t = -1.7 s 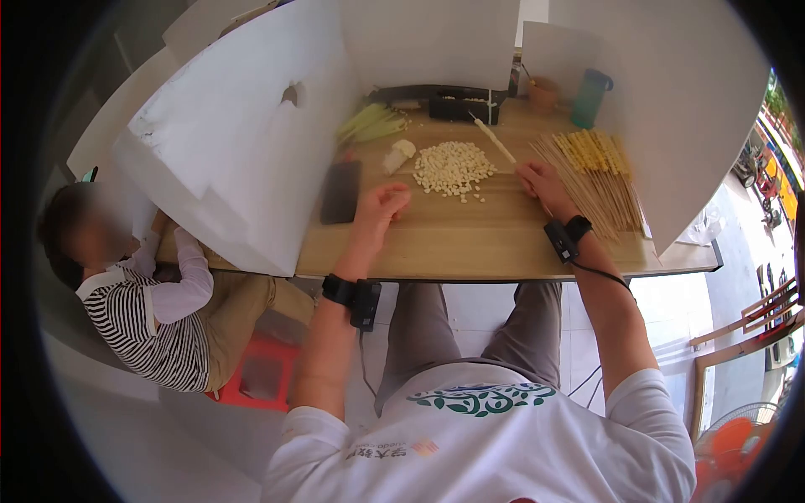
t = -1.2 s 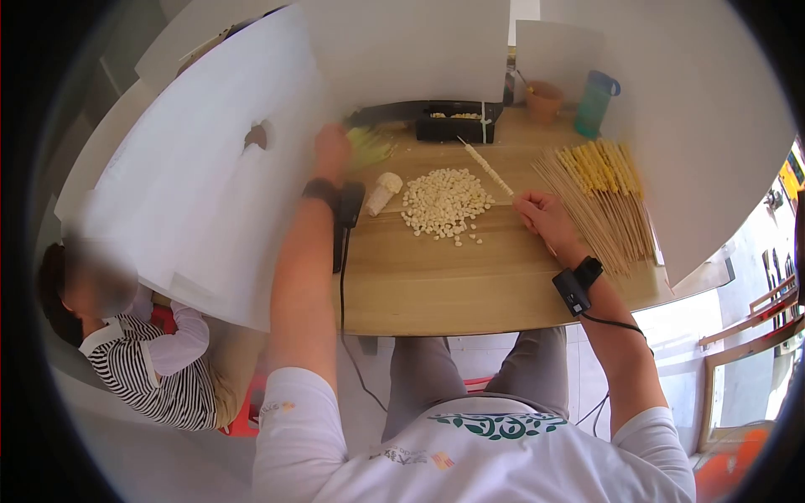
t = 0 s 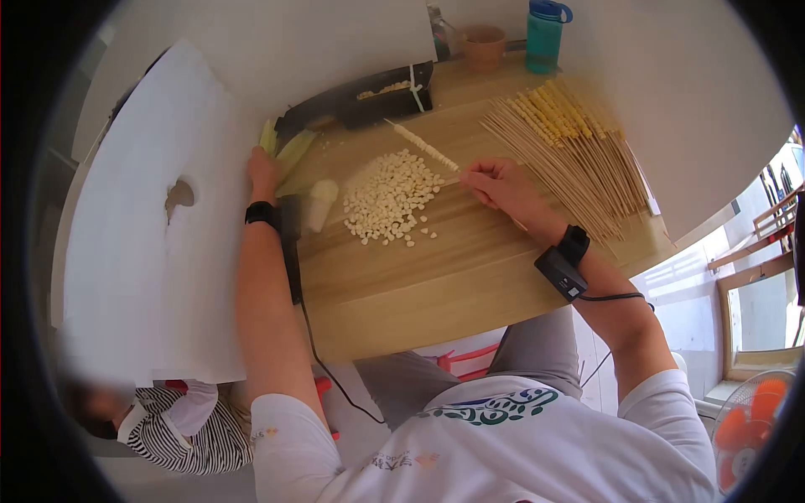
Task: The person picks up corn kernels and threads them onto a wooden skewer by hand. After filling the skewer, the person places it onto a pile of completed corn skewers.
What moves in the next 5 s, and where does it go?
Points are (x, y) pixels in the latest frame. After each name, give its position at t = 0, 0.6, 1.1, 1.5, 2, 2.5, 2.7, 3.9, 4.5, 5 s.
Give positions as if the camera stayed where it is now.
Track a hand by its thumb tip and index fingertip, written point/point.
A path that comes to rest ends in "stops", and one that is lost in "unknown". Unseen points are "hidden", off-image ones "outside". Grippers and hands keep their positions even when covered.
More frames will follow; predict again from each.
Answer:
wooden skewer threaded with pale corn kernels: (452, 166) (454, 170) (456, 175) (437, 184) (409, 215) (410, 212) (411, 215) (409, 217) (408, 213) (398, 208)
left hand: (268, 156)/(260, 149) (346, 210)/(350, 202) (422, 232)/(421, 225) (357, 185)/(360, 178) (316, 185)/(321, 178) (314, 184)/(323, 176) (314, 184)/(323, 176) (318, 186)/(324, 174) (311, 183)/(320, 175) (302, 184)/(309, 175)
right hand: (464, 177)/(463, 184) (465, 178)/(466, 188) (466, 184)/(467, 192) (455, 193)/(455, 203) (442, 226)/(442, 235) (443, 225)/(443, 234) (442, 225)/(442, 235) (440, 233)/(443, 238) (442, 228)/(442, 235) (445, 226)/(442, 232)

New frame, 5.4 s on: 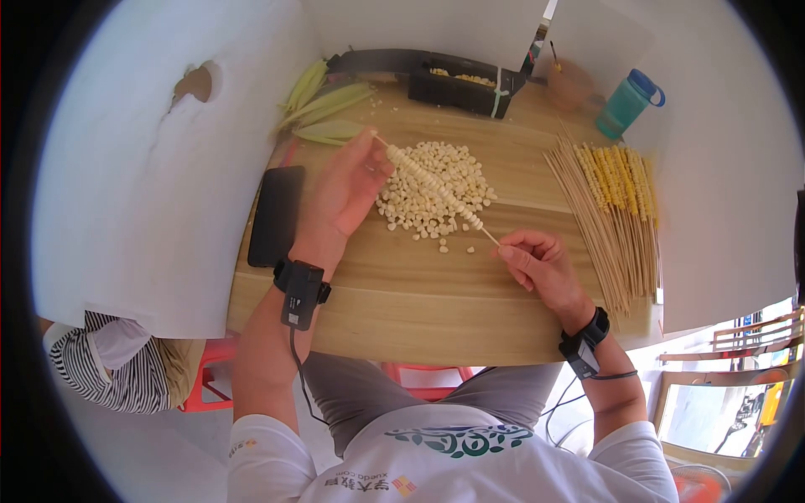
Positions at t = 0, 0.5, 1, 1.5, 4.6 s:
wooden skewer threaded with pale corn kernels: (460, 209) (459, 206) (467, 213) (527, 186) (468, 224)
pale corn kernel: (374, 133) (391, 144) hidden hidden hidden
left hand: (363, 136)/(374, 133) (378, 147)/(390, 139) (382, 145)/(392, 140) (423, 171)/(427, 170) unknown
right hand: (505, 249)/(497, 251) (505, 248)/(497, 249) (503, 248)/(496, 247) (541, 219)/(528, 223) (499, 259)/(495, 257)

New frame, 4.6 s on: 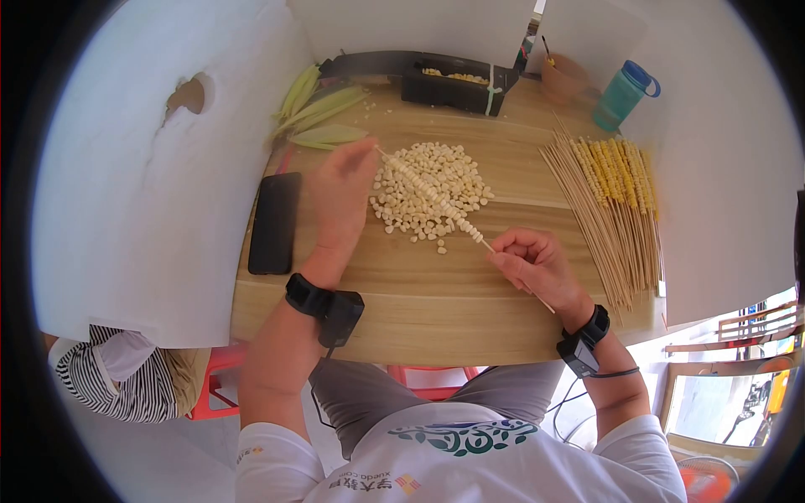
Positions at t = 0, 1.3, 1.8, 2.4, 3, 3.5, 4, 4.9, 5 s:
wooden skewer threaded with pale corn kernels: (464, 225) (470, 221) (470, 222) (478, 229) (589, 189) (534, 191) (507, 210) (495, 219) (492, 219)
right hand: (496, 258)/(492, 257) (503, 253)/(497, 251) (503, 254)/(496, 253) (502, 252)/(496, 252) (585, 193)/(577, 188) (541, 209)/(532, 209) (518, 230)/(511, 230) (510, 242)/(506, 242) (511, 245)/(505, 244)

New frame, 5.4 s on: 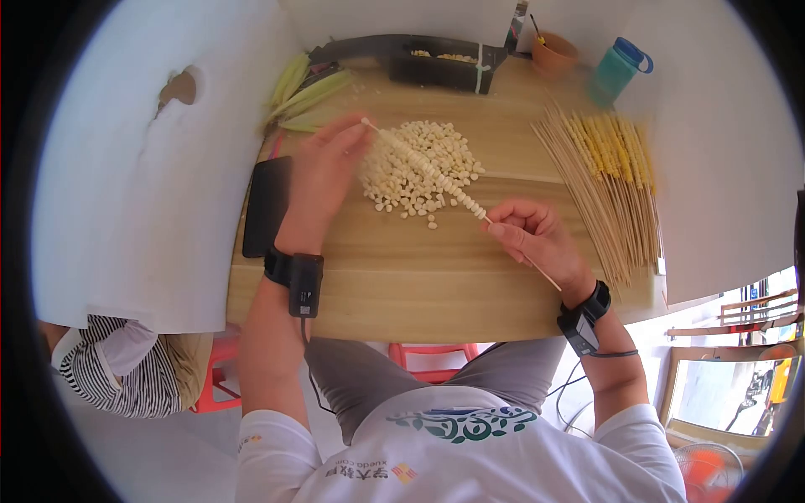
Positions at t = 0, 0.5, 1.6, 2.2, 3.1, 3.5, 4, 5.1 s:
wooden skewer threaded with pale corn kernels: (464, 200) (461, 199) (457, 202) (457, 201) (459, 198) (462, 193) (477, 183) (465, 194)
left hand: (356, 127)/(360, 113) (360, 131)/(362, 120) (361, 129)/(358, 121) (363, 133)/(361, 122) (372, 134)/(374, 125) (371, 133)/(374, 119) (368, 135)/(374, 120) (369, 127)/(380, 131)
right hand: (495, 229)/(486, 228) (490, 226)/(483, 226) (485, 231)/(478, 229) (485, 231)/(478, 229) (487, 227)/(479, 226) (492, 221)/(480, 220) (507, 210)/(493, 214) (503, 215)/(487, 227)

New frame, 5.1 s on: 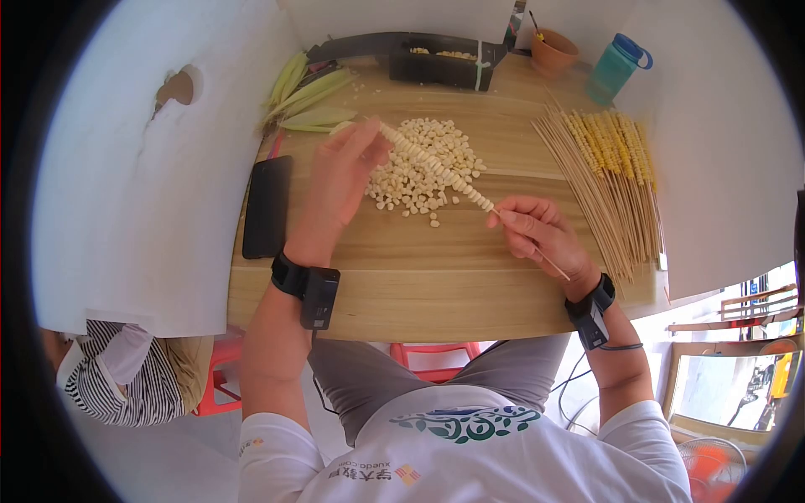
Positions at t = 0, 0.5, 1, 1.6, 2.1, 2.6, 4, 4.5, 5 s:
wooden skewer threaded with pale corn kernels: (468, 191) (468, 190) (469, 189) (471, 189) (500, 172) (494, 183) (467, 194) stops
left hand: (369, 124)/(381, 129) (369, 125)/(382, 129) (378, 129)/(390, 129) (368, 125)/(386, 129) (437, 189)/(441, 183) (450, 206)/(455, 197) (363, 129)/(363, 116) stops
right hand: (507, 212)/(490, 224) (506, 214)/(491, 219) (508, 212)/(492, 219) (509, 211)/(494, 221) (526, 194)/(511, 199) (515, 202)/(500, 207) (498, 219)/(487, 221) stops

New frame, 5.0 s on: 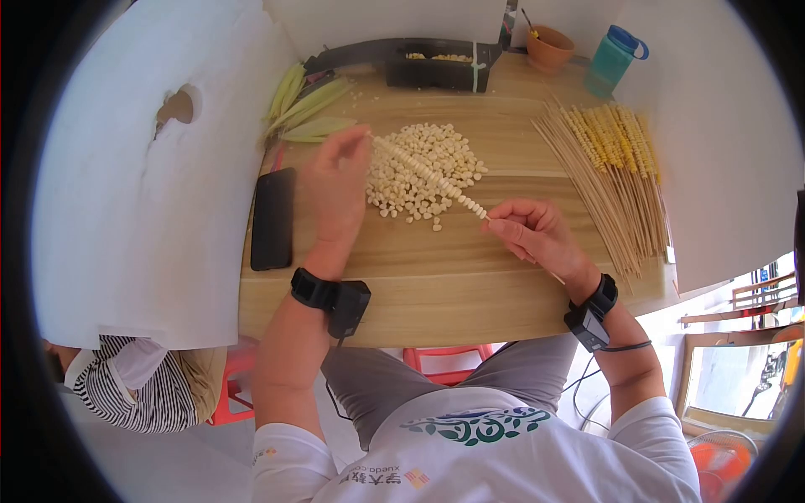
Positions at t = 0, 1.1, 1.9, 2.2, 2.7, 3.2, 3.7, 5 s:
wooden skewer threaded with pale corn kernels: (467, 201) (468, 200) (470, 200) (473, 201) (476, 201) (476, 194) (472, 198) (490, 188)
left hand: (365, 142)/(363, 130) (364, 139)/(360, 129) (368, 141)/(360, 132) (367, 141)/(361, 131) (369, 143)/(362, 132) (368, 140)/(364, 126) (367, 136)/(362, 126) (398, 159)/(399, 154)
right hand: (495, 224)/(486, 227) (501, 225)/(489, 227) (503, 223)/(493, 228) (505, 221)/(494, 227) (510, 218)/(498, 230) (511, 214)/(498, 223) (504, 222)/(493, 225) (514, 206)/(502, 211)

